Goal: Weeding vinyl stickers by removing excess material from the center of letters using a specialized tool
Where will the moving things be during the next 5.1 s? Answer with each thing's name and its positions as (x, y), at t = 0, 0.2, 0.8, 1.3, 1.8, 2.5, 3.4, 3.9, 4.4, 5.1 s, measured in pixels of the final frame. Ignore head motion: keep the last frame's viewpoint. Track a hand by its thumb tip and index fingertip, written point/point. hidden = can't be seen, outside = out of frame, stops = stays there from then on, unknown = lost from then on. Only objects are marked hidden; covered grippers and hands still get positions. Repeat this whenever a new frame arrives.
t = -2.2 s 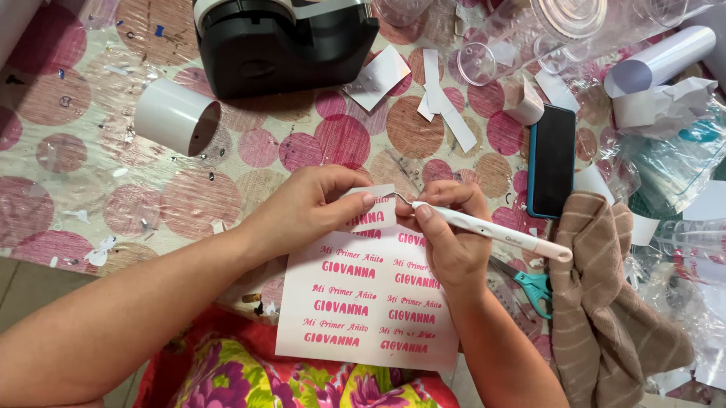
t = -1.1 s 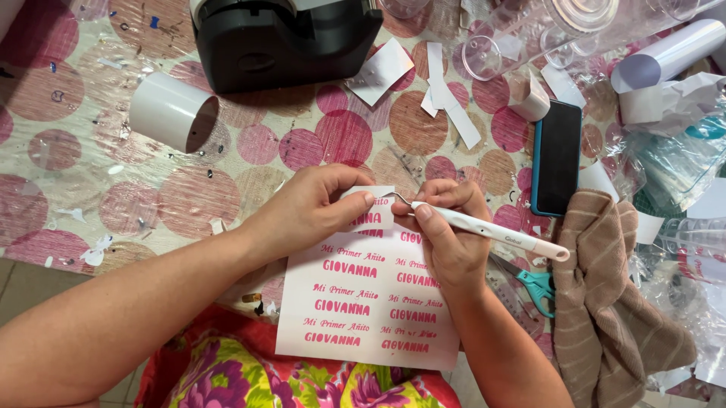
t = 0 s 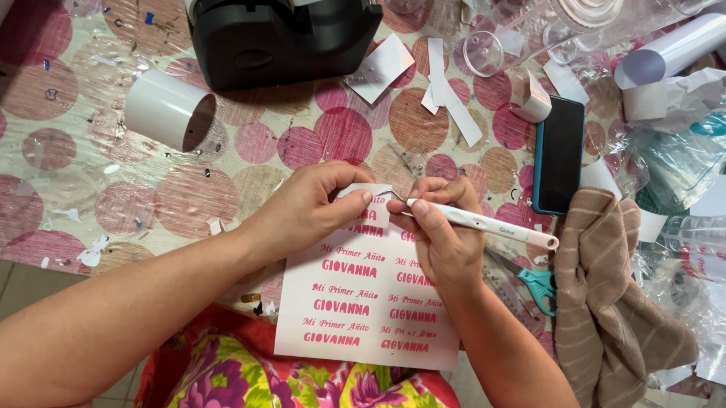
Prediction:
white Cricut weeding tool: (476, 221) (474, 217) (476, 218) (475, 218) (474, 217) (474, 214) (461, 196) (445, 191) stops
small white label with pink lettering: (362, 209) (362, 208) (364, 209) (364, 208) (362, 208) (363, 206) (321, 144) (301, 145) stops
left hand: (368, 195)/(381, 192) (367, 195)/(380, 192) (370, 198)/(380, 193) (371, 198)/(377, 195) (373, 199)/(375, 196) (372, 196)/(381, 191) (319, 145)/(320, 132) (325, 236)/(342, 211) stops
right hand: (421, 206)/(432, 201) (422, 204)/(432, 199) (424, 205)/(437, 201) (425, 205)/(436, 201) (424, 204)/(434, 200) (427, 203)/(436, 196) (420, 195)/(421, 195) (400, 192)/(411, 192) stops

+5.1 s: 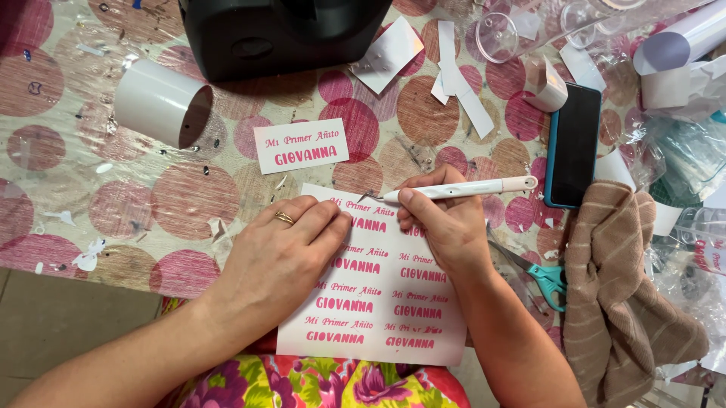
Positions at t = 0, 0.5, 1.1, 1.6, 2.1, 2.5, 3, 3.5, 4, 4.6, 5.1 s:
white Cricut weeding tool: (450, 190) (448, 191) (464, 191) (566, 171) (502, 240) (502, 237) (500, 233) (478, 236) (472, 244) (460, 243) (457, 246)
left hand: (333, 241)/(343, 216) (335, 236)/(349, 204) (329, 230)/(344, 201) (346, 235)/(347, 187) (350, 271)/(344, 234) (350, 270)/(345, 235) (345, 273)/(353, 234) (376, 273)/(378, 228) stops
right hand: (404, 192)/(415, 191) (400, 192)/(414, 192) (421, 188)/(431, 188) (502, 185)/(521, 177) (427, 216)/(438, 209) (419, 224)/(437, 215) (425, 213)/(450, 223) (412, 215)/(435, 223) (406, 219)/(430, 223) (395, 223)/(416, 224) (393, 222)/(417, 225)

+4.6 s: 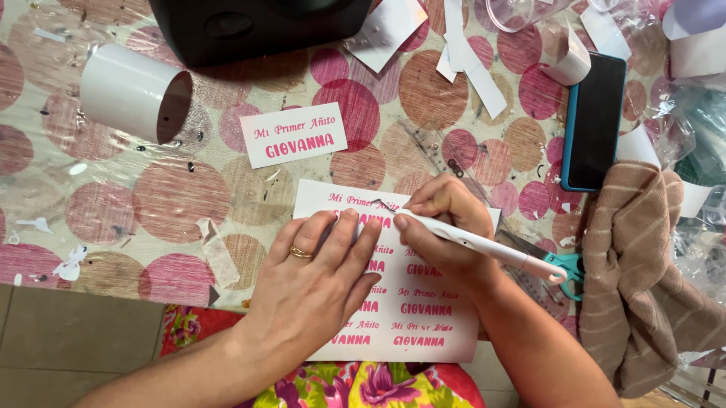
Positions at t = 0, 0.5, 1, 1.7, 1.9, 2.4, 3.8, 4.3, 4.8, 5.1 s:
white Cricut weeding tool: (471, 240) (468, 243) (472, 236) (471, 236) (472, 235) (470, 237) (468, 239) (490, 236) (473, 239) (471, 241)
right hand: (399, 219)/(422, 220) (397, 218)/(424, 220) (400, 217)/(425, 217) (399, 217)/(421, 218) (399, 219)/(422, 220) (398, 220)/(423, 220) (397, 221)/(423, 220) (422, 203)/(447, 212) (401, 219)/(423, 220) (400, 220)/(422, 220)

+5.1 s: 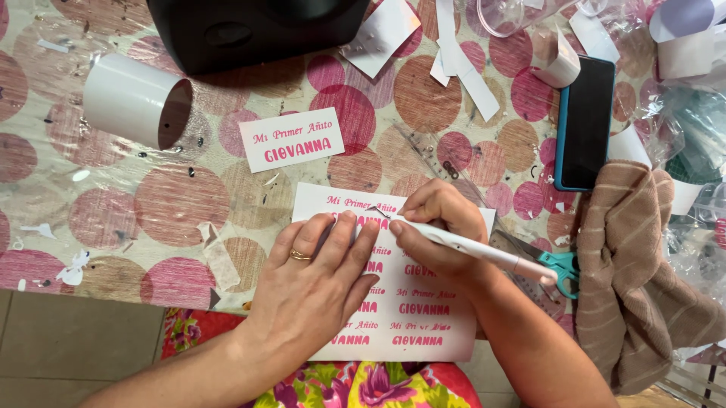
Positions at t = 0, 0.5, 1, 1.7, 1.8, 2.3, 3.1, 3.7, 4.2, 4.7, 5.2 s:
white Cricut weeding tool: (464, 244) (462, 250) (492, 243) (489, 236) (483, 242) (474, 250) (475, 246) (482, 238) (480, 239) stops
right hand: (394, 224)/(416, 224) (393, 226)/(413, 227) (424, 206)/(447, 217) (418, 209)/(443, 218) (411, 218)/(434, 220) (405, 221)/(427, 226) (406, 220)/(433, 223) stops

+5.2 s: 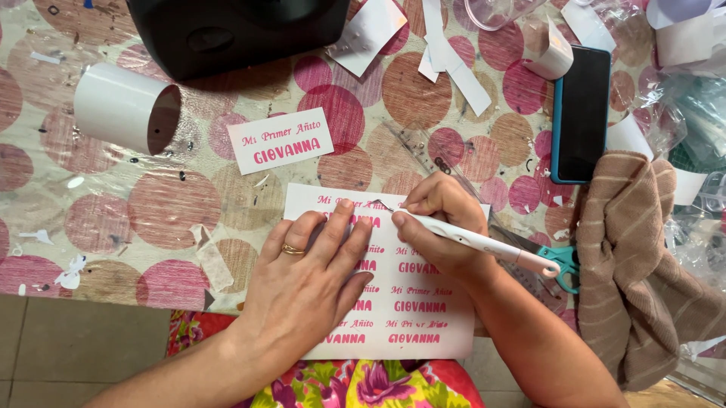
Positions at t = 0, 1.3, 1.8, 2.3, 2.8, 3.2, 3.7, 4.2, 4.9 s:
left hand: (370, 272)/(366, 220) (349, 248)/(364, 209) (349, 249)/(363, 208) (364, 246)/(366, 207) (362, 246)/(366, 207) stops

